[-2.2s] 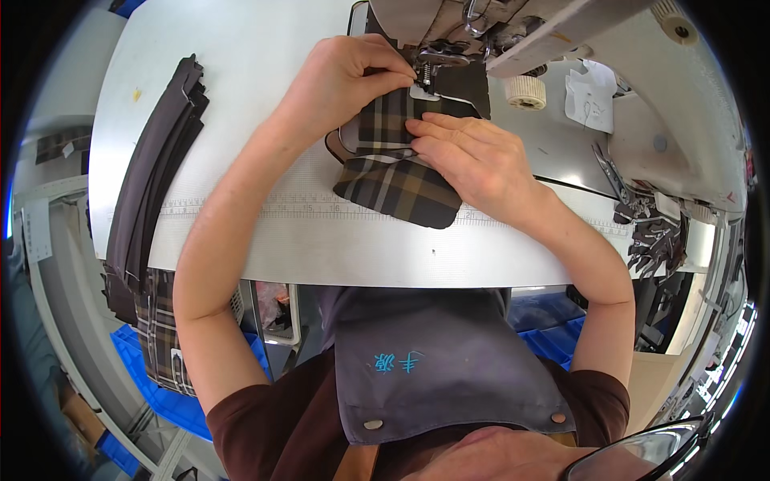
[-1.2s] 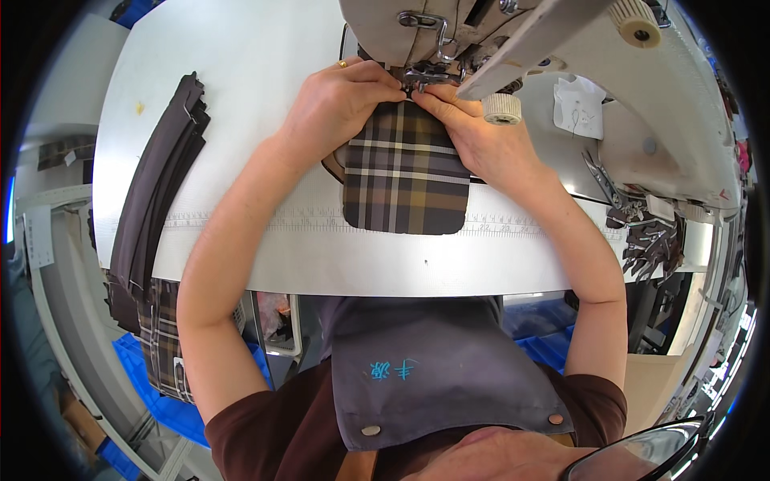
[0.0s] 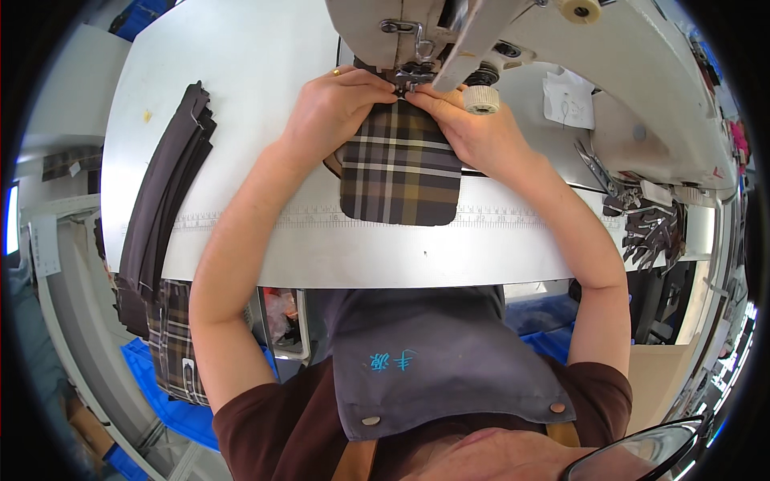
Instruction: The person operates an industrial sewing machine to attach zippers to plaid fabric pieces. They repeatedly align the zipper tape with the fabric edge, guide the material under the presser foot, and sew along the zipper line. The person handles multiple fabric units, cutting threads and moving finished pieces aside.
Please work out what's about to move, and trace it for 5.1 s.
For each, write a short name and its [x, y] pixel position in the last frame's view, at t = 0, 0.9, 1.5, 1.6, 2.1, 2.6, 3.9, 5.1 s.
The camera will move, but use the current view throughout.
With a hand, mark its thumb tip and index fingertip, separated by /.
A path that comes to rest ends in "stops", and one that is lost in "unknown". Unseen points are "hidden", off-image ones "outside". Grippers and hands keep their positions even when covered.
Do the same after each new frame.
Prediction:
plaid panel with sewn zipper and dark lining: [401, 126] [342, 139] [322, 199] [323, 198] [321, 197] [340, 189] hidden hidden
plaid fabric panel with slot: [176, 339] [176, 339] [176, 339] [176, 339] [176, 339] [176, 339] [176, 339] [356, 178]
metal thread snips: [594, 167] [606, 172] [399, 219] [398, 209] [473, 160] hidden hidden [597, 213]
left hand: [369, 98]/[386, 93] [355, 190]/[355, 185] [349, 279]/[347, 280] [349, 280]/[347, 284] [221, 227]/[214, 189] [314, 149]/[313, 150] [138, 334]/[136, 335] [329, 67]/[326, 54]
right hand: [436, 117]/[417, 98] [606, 179]/[608, 163] [422, 223]/[410, 210] [423, 219]/[413, 203] [458, 177]/[454, 142] [397, 267]/[366, 239] [449, 198]/[435, 174] [426, 176]/[407, 163]

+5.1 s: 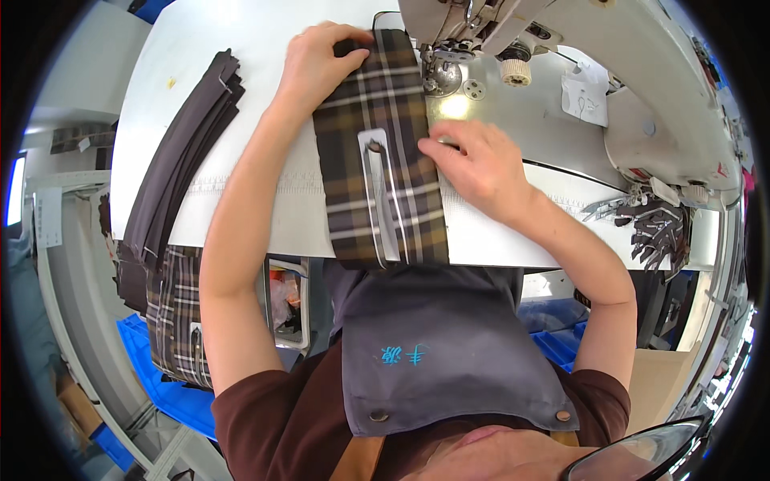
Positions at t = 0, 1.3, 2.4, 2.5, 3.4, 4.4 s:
plaid fabric panel with slot: [379, 156] [438, 176] [396, 153] [398, 167] [398, 167] [406, 186]
dark zipper with metal teeth: hidden hidden [650, 230] [617, 245] [439, 197] [439, 178]
left hand: [360, 48]/[358, 36] [434, 124]/[432, 95] [415, 108]/[421, 84] [454, 151]/[461, 125] [435, 258]/[458, 259] [412, 106]/[420, 94]
right hand: [449, 157]/[433, 141] [484, 98]/[491, 94] [661, 228]/[671, 218] [618, 247]/[625, 233] [462, 159]/[442, 128] [451, 123]/[445, 110]

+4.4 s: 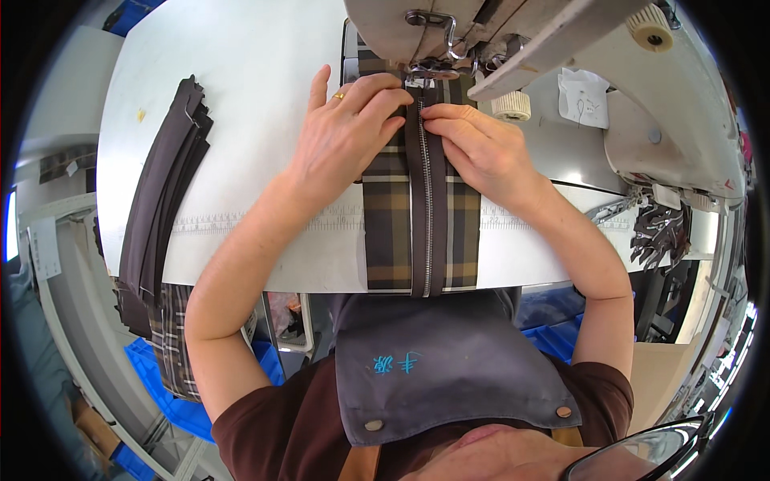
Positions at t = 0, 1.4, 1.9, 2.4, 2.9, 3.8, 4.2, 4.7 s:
plaid fabric panel with slot: [395, 198] [416, 164] [417, 154] [409, 163] [396, 180] [394, 188] [449, 212] [442, 214]
dark zipper with metal teeth: [427, 198] [433, 192] [439, 188] [431, 191] [424, 195] [424, 195] [424, 198] [422, 203]
dark lining fabric strip: hidden hidden [164, 213] [187, 192] [319, 261] [339, 215] [365, 211] [365, 211]
stack of dark lining strips: [159, 186] [159, 186] [161, 243] [188, 212] [176, 199] stops
left hand: [394, 121]/[401, 107] [343, 168]/[354, 153] [204, 165]/[181, 146] [192, 119]/[182, 121] [268, 240]/[307, 204] [328, 157]/[362, 114] [368, 128]/[404, 101] [374, 131]/[404, 103]
right hand: [437, 136]/[430, 124] [438, 128]/[432, 105] [445, 125]/[437, 104] [438, 126]/[431, 106] [428, 129]/[427, 110] [430, 135]/[420, 112] [428, 139]/[426, 114] [427, 139]/[428, 117]

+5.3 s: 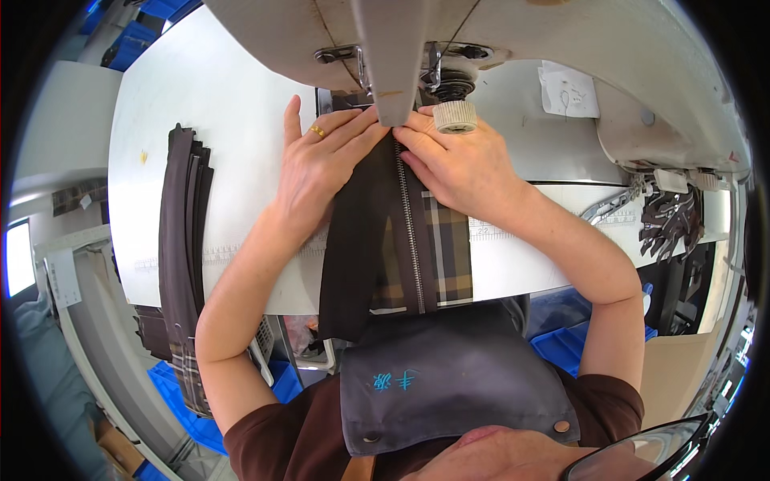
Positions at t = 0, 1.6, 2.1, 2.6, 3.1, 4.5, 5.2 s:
plaid fabric panel with slot: [440, 228] [429, 209] [431, 207] [431, 207] [441, 206] stops
metal thread snips: [608, 206] [608, 206] [608, 206] [598, 200] [579, 125] stops
left hand: [357, 152]/[381, 121] [373, 172]/[383, 123] [377, 170]/[385, 124] [381, 169]/[388, 122] [342, 154]/[394, 118] [357, 161]/[395, 122] [345, 161]/[397, 121]

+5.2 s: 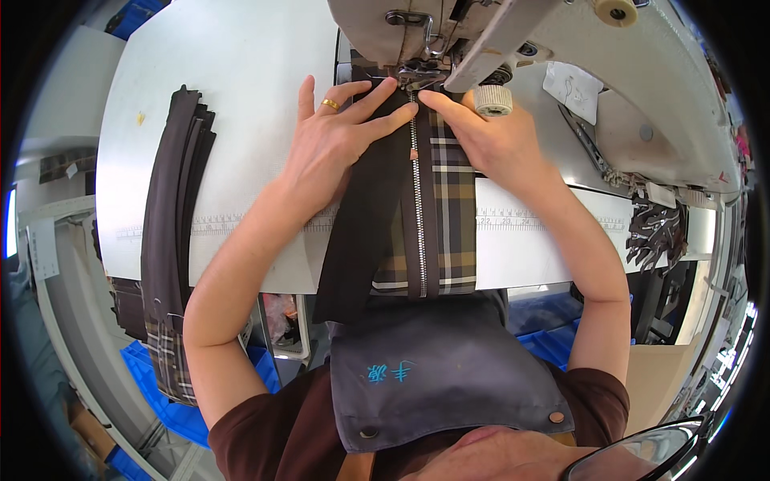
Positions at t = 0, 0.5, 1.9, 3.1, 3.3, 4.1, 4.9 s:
plaid fabric panel with slot: [448, 192] [447, 191] [452, 188] [453, 205] [453, 206] [453, 219] [450, 223]
dark zipper with metal teeth: [419, 202] [420, 201] [432, 204] [433, 214] [433, 216] [432, 224] [420, 221]
dark lining fabric strip: [363, 210] [362, 210] [377, 211] [384, 222] [383, 220] [382, 224] [387, 227]
left hand: [352, 141]/[411, 107] [349, 138]/[410, 108] [369, 281]/[384, 258] [390, 284]/[398, 265] [391, 284]/[399, 264] [378, 285]/[397, 266] [381, 286]/[401, 267]
right hand: [452, 116]/[451, 109] [454, 122]/[416, 93] [443, 291]/[433, 278] [437, 296]/[412, 285] [436, 297]/[413, 285] [447, 306]/[438, 299] [422, 312]/[420, 307]

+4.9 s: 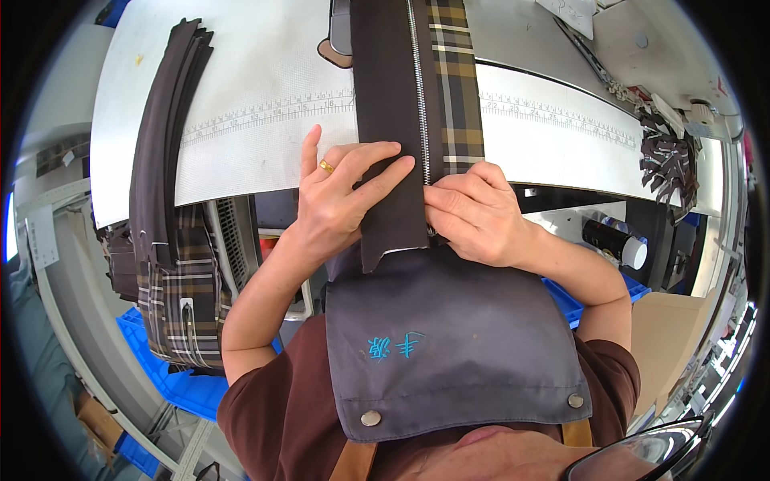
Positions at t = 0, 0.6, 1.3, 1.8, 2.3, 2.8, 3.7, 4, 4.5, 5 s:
plaid fabric panel with slot: [455, 114] [452, 87] [451, 91] [452, 86] [448, 69] [441, 56] [411, 89] [410, 91] [399, 71] [401, 66]
dark zipper with metal teeth: [423, 114] [423, 88] [420, 92] [420, 88] [417, 76] [413, 50] [408, 16] [408, 18] [407, 7] [410, 7]
dark lining fabric strip: [387, 120] [388, 102] [388, 108] [386, 99] [385, 97] [385, 76] [371, 2] outside outside outside
left hand: [383, 190]/[404, 161] [360, 195]/[401, 167] [405, 51]/[412, 20] [392, 62]/[388, 28] [388, 65]/[399, 17] [390, 55]/[392, 20] [387, 57]/[395, 23] [386, 52]/[396, 30] [385, 21]/[395, 4] [385, 16]/[396, 5]
right hand: [431, 219]/[429, 209] [453, 190]/[425, 165] [448, 196]/[423, 174] [450, 195]/[424, 169] [437, 183]/[413, 135] [433, 144]/[412, 98] [431, 59]/[413, 34] [439, 62]/[414, 41] [439, 40]/[414, 22] outside/[434, 6]

